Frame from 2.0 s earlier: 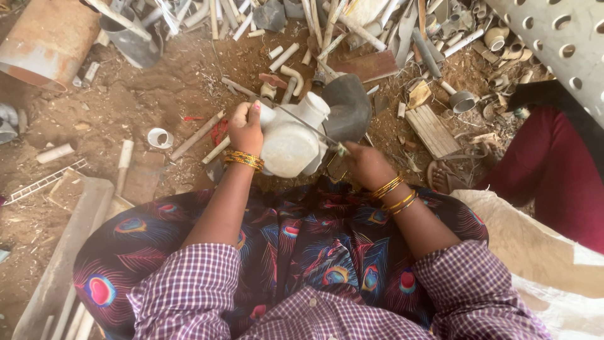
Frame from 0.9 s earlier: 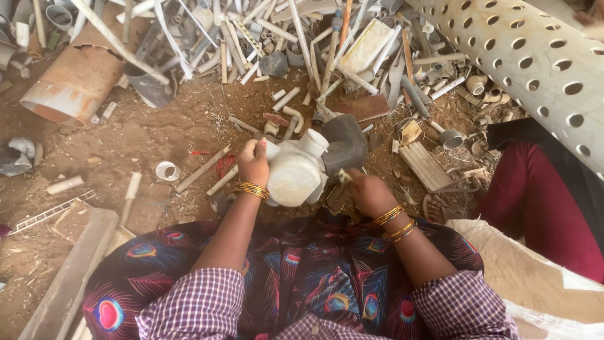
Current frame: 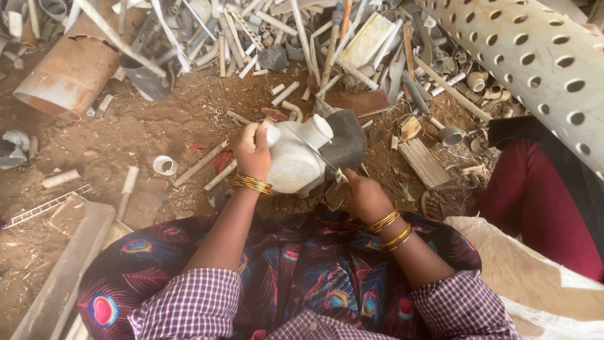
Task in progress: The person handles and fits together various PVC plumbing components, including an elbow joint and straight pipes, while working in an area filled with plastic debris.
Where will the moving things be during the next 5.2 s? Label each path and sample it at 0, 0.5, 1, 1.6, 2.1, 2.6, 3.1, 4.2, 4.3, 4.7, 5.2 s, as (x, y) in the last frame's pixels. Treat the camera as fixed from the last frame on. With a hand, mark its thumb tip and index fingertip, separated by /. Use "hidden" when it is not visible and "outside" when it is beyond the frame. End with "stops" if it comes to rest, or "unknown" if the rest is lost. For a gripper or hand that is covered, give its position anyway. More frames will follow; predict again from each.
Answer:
white multi-outlet PVC trap fitting: (293, 158) (289, 148) (291, 148) (288, 144) (285, 144) (289, 141) (293, 138) (296, 131) stops
knife with wrapped handle: (318, 156) (334, 171) (330, 171) (333, 153) (329, 160) (314, 160) (315, 154) stops
left hand: (264, 127)/(265, 129) (289, 136)/(286, 140) (291, 137)/(288, 140) (277, 131)/(272, 138) (271, 128)/(264, 130) (278, 134)/(275, 133) (287, 144)/(281, 140) (293, 136)/(298, 126) (293, 136)/(297, 127) (296, 137)/(301, 128) (299, 137)/(304, 131)
right hand: (344, 182)/(346, 172) (346, 188)/(345, 172) (332, 190)/(336, 178) (337, 186)/(341, 184) (339, 181)/(341, 178) (335, 193)/(332, 177) (332, 183)/(331, 171) (318, 178)/(322, 176) (320, 178)/(322, 177) (323, 180)/(325, 176) (320, 175)/(323, 170)

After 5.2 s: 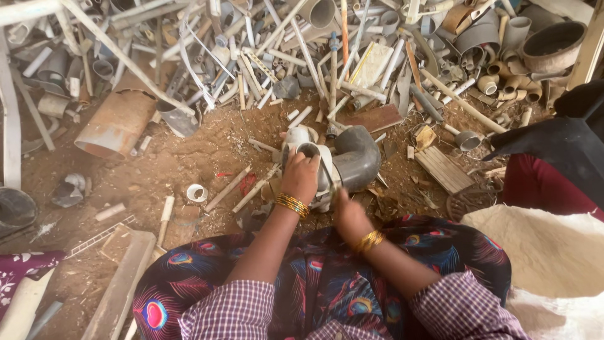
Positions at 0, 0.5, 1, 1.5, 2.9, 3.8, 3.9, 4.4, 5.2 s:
white multi-outlet PVC trap fitting: (311, 159) (307, 152) (302, 157) (217, 161) hidden hidden hidden hidden hidden
knife with wrapped handle: (329, 177) (372, 141) (347, 170) (344, 162) (417, 120) (345, 124) (341, 122) (376, 142) (377, 154)
thin white pipe with split end: (255, 190) (255, 190) (255, 190) (255, 190) (255, 190) (258, 162) (255, 164) (256, 165) (267, 204)
left hand: (313, 162)/(317, 156) (287, 146)/(286, 147) (276, 152)/(274, 147) (210, 168)/(208, 162) (265, 152)/(261, 158) (252, 186)/(247, 187) (252, 187)/(247, 187) (238, 182)/(231, 182) (234, 193)/(228, 194)
right hand: (338, 196)/(340, 191) (365, 171)/(357, 182) (355, 190)/(355, 173) (356, 192)/(356, 180) (436, 171)/(433, 171) (373, 146)/(371, 134) (372, 146)/(369, 133) (394, 161)/(389, 145) (395, 170)/(396, 161)

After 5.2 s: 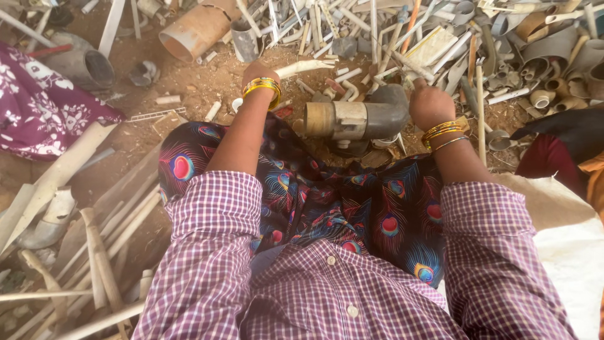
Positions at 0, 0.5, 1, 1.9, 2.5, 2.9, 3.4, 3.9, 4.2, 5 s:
knife with wrapped handle: (406, 76) (420, 66) (343, 108) (360, 104) (345, 110) (347, 113) (353, 107) (356, 100) (348, 116) (349, 110)
thin white pipe with split end: (297, 68) (333, 87) (343, 110) (350, 101) (351, 97) stops
left hand: (271, 73)/(266, 75) (303, 86)/(299, 87) (319, 103)/(316, 108) (321, 95)/(323, 91) (324, 93)/(325, 89) (328, 90)/(328, 86) (330, 89)/(330, 84) stops
right hand: (416, 94)/(421, 89) (427, 91)/(433, 101) (342, 133)/(347, 117) (354, 136)/(358, 133) (348, 135)/(350, 131) (348, 138)/(353, 127) (351, 129)/(352, 129) (350, 129)/(354, 126) (347, 134)/(352, 126) (347, 130)/(349, 127)

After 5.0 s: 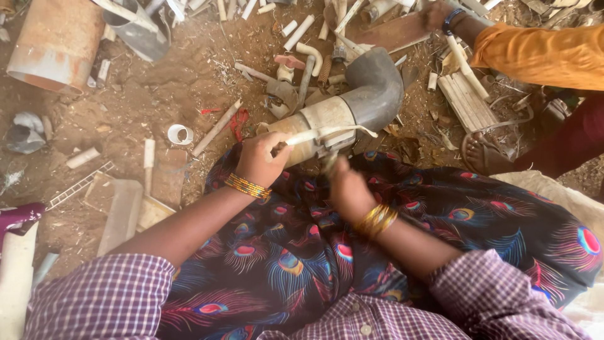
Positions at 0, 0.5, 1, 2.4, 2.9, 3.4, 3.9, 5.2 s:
knife with wrapped handle: (324, 146) (318, 135) (315, 168) (330, 126) (330, 140) (328, 144) (334, 124) (374, 88)
thin white pipe with split end: (320, 132) (318, 118) (317, 143) (313, 122) (311, 130) (316, 118) hidden hidden
broken cream plastic fragment: (281, 93) (281, 93) (281, 93) (281, 93) (281, 93) (281, 93) (281, 93) (269, 82)
left hand: (290, 145)/(287, 134) (279, 140)/(279, 130) (285, 152)/(279, 143) (285, 154)/(287, 151) (282, 152)/(288, 150) (285, 147)/(288, 145) (88, 212)/(87, 212) (274, 103)/(261, 94)
right hand: (332, 176)/(332, 169) (332, 173)/(335, 157) (331, 190)/(329, 175) (337, 163)/(341, 159) (333, 163)/(334, 151) (337, 161)/(338, 152) (341, 145)/(343, 128) (410, 122)/(409, 109)

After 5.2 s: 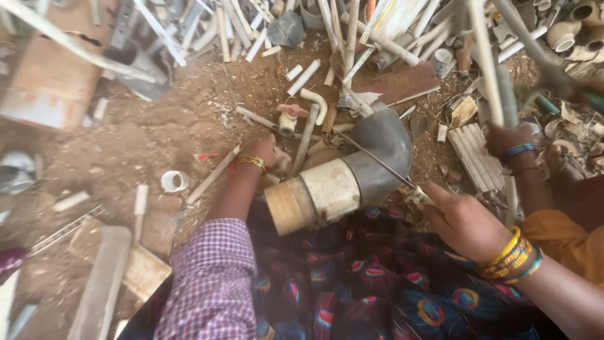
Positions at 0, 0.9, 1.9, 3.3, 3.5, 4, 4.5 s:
knife with wrapped handle: (387, 168) (326, 184) (358, 153) (356, 183) (389, 182) (520, 306) (491, 335)
broken cream plastic fragment: (277, 154) (326, 190) (326, 192) hidden hidden hidden hidden
left hand: (283, 156)/(270, 146) (309, 170)/(309, 161) (308, 173)/(306, 165) (72, 315)/(67, 300) outside/(53, 313) (201, 272)/(188, 254) (276, 187)/(257, 166)
right hand: (426, 211)/(424, 194) (342, 216)/(343, 206) (356, 199)/(361, 193) (367, 201)/(369, 195) (383, 196)/(386, 194) outside outside

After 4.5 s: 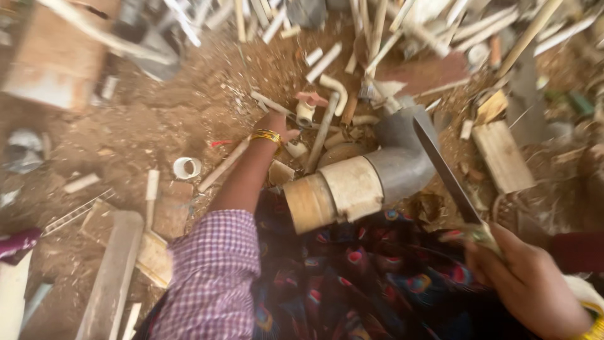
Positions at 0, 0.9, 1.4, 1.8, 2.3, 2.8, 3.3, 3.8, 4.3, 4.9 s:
knife with wrapped handle: (453, 184) (442, 171) (355, 81) (337, 118) (336, 117) (344, 117) (348, 121) (350, 113) (357, 119) (350, 106)
PVC ball valve with red handle: (307, 108) (310, 102) (328, 125) (315, 120) (329, 116) (332, 116) (329, 116) (333, 115) (339, 112) (342, 108)
short grey straight pipe: (322, 132) (296, 135) (270, 98) stops
left hand: (296, 133)/(282, 117) (304, 94)/(290, 105) (316, 106)/(308, 125) (316, 100)/(312, 113) (329, 108)/(320, 103) (333, 109)/(323, 103) (332, 108)/(323, 102) (334, 109)/(321, 101) (339, 113)/(325, 100) (341, 110)/(327, 100)
right hand: (474, 247)/(469, 244) (457, 215)/(468, 189) (367, 115)/(369, 97) (350, 149)/(350, 135) (349, 142)/(349, 126) (352, 141)/(350, 126) (353, 139)/(353, 126) (355, 135)/(357, 129) (363, 130)/(369, 118) (360, 127)/(367, 125)

